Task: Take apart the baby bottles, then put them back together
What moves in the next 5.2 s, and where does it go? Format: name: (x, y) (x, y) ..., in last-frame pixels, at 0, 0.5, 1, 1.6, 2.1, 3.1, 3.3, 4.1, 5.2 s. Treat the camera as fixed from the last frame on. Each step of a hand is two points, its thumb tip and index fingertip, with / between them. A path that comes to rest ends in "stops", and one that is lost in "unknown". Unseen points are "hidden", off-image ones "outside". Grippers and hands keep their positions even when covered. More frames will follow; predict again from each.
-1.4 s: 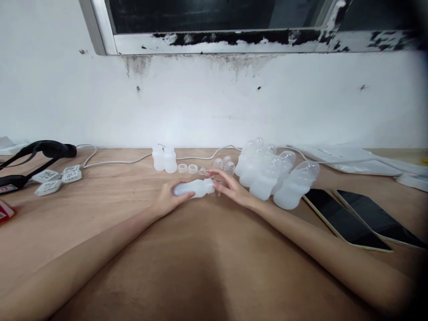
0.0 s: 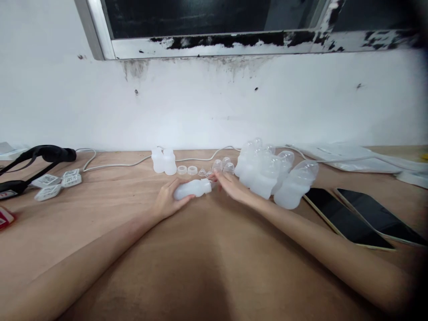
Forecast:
frosted baby bottle: (192, 189) (184, 178) (185, 180) (188, 183) (190, 190) (198, 198) (197, 190) (233, 170) (232, 168)
bottle collar with nipple: (209, 185) (198, 171) (199, 173) (203, 178) (206, 185) (215, 192) (211, 181) hidden (236, 154)
clear dome cap: (229, 169) (224, 170) (214, 188) (217, 182) (215, 185) (217, 189) (218, 177) hidden (237, 150)
left hand: (192, 195)/(188, 182) (184, 182)/(180, 176) (185, 182)/(181, 178) (187, 185)/(185, 179) (191, 191)/(188, 185) (198, 194)/(196, 192) (198, 199)/(196, 185) (196, 199)/(197, 189) unknown
right hand: (214, 171)/(211, 179) (220, 179)/(224, 172) (215, 183)/(213, 184) (223, 176)/(222, 179) (213, 191)/(210, 178) (213, 183)/(209, 186) (211, 181)/(213, 167) (232, 157)/(235, 149) unknown

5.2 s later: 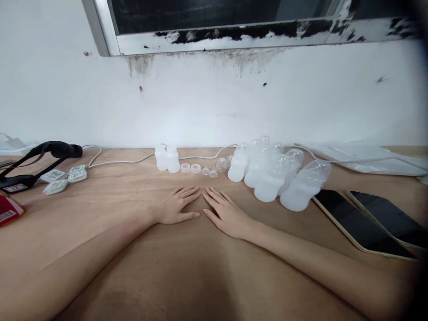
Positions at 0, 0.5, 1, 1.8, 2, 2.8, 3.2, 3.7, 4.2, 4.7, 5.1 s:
translucent screw ring: (195, 168) (195, 168) (195, 168) (194, 187) (194, 190) (199, 198) (199, 193) (201, 193) (200, 191) (205, 194) (205, 198)
clear silicone nipple: (213, 173) (213, 173) (212, 174) (209, 195) (208, 191) (213, 188) (203, 190) (205, 190) (202, 190) (205, 193) (205, 196)

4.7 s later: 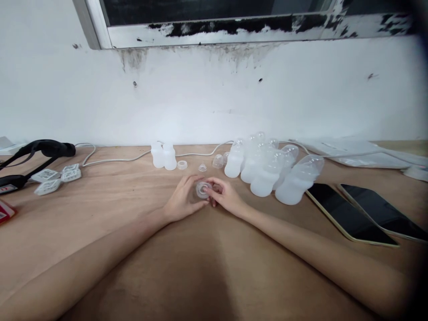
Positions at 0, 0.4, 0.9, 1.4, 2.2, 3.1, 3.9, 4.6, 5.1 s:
frosted baby bottle: (169, 157) (169, 157) (169, 157) (169, 157) (169, 157) (169, 157) (186, 181) (193, 184) (195, 189)
translucent screw ring: (202, 190) (203, 194) (202, 195) (201, 194) (202, 195) (201, 194) (210, 180) (214, 177) (214, 186)
clear silicone nipple: (203, 189) (202, 192) (202, 192) (201, 191) (202, 192) (201, 192) (212, 175) (219, 176) (218, 186)
left hand: (206, 200)/(205, 179) (199, 193)/(201, 192) (201, 193)/(201, 192) (199, 191)/(198, 190) (201, 195)/(202, 191) (200, 197)/(198, 189) (193, 187)/(187, 174) (195, 193)/(192, 180) (196, 197)/(195, 181)
right hand: (204, 188)/(202, 185) (205, 192)/(203, 191) (204, 193)/(202, 192) (204, 190)/(201, 189) (206, 192)/(206, 192) (203, 193)/(196, 183) (213, 175)/(214, 170) (211, 188)/(211, 173) (213, 177)/(210, 185)

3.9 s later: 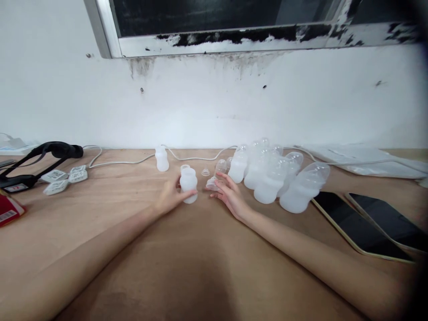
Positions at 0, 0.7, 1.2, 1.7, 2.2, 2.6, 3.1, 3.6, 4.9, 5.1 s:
frosted baby bottle: (189, 185) (196, 188) (198, 193) (196, 193) (196, 194) (193, 186) (183, 175) (181, 175) (190, 183) (192, 187)
translucent screw ring: (213, 185) (217, 182) (217, 190) (213, 191) (213, 191) (209, 181) (196, 167) (194, 166) (204, 177) (207, 182)
clear silicone nipple: (215, 179) (222, 181) (221, 191) (219, 186) (216, 182) (214, 179) (201, 163) (199, 162) (208, 174) (213, 180)
clear dome cap: (229, 163) (229, 163) (229, 163) (229, 163) (229, 163) (229, 163) (229, 163) hidden (214, 175) (218, 178)
left hand: (195, 191)/(190, 178) (197, 197)/(195, 184) (199, 201)/(198, 185) (198, 202)/(197, 184) (198, 203)/(196, 185) (195, 194)/(189, 179) (187, 183)/(181, 173) (187, 181)/(180, 173) (192, 190)/(188, 179) (195, 194)/(192, 182)
right hand: (216, 180)/(217, 174) (214, 192)/(214, 177) (216, 181)/(213, 190) (213, 186)/(213, 194) (209, 185)/(211, 192) (212, 165)/(206, 178) unknown

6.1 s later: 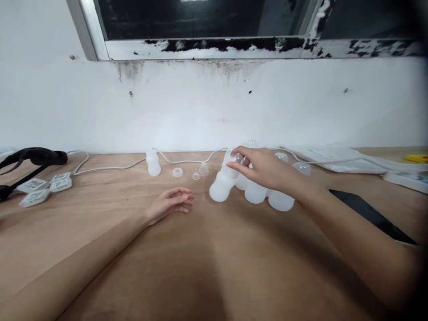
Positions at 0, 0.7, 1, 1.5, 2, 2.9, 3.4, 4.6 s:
frosted baby bottle: (222, 185) (237, 183) stops
translucent screw ring: (231, 168) (243, 166) stops
clear silicone nipple: (234, 160) (238, 160) (240, 160) stops
clear dome cap: (235, 159) (246, 160) stops
translucent screw ring: (177, 172) (177, 172) (177, 172) (177, 172) (177, 172) (184, 190) (185, 190) (191, 195)
clear silicone nipple: (196, 176) (196, 176) (196, 176) (196, 176) (196, 176) (194, 190) (199, 194) (195, 190)
left hand: (187, 197)/(192, 194) (188, 200)/(193, 195) (193, 216)/(197, 197) (192, 221)/(195, 198) (192, 222)/(195, 198) (187, 195)/(187, 192) (190, 196)/(185, 183) (195, 203)/(192, 189)
right hand: (229, 165)/(231, 159) (238, 164)/(239, 153) (204, 194)/(199, 176) (196, 214)/(194, 197) (197, 214)/(194, 198) (195, 190)/(195, 188) (201, 194)/(197, 190) (202, 194)/(192, 186)

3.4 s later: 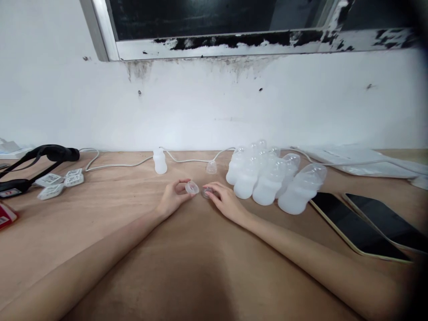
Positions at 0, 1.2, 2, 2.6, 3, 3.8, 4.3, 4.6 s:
translucent screw ring: (192, 188) (198, 194) (203, 195) (201, 201) (200, 203) (199, 203) (201, 202) (199, 199)
clear silicone nipple: (206, 193) (202, 188) (203, 193) (201, 198) stops
left hand: (196, 194)/(191, 182) (202, 202)/(199, 187) (201, 201)/(203, 188) (199, 199)/(198, 197) (198, 201)/(198, 200) (196, 199)/(196, 198) (196, 204)/(199, 202) (200, 202)/(197, 200)
right hand: (208, 193)/(203, 189) (209, 193)/(199, 185) (201, 200)/(197, 188) (205, 198)/(198, 196) (204, 201)/(197, 199) (204, 200)/(198, 198) (206, 203)/(202, 201) (204, 199)/(198, 199)

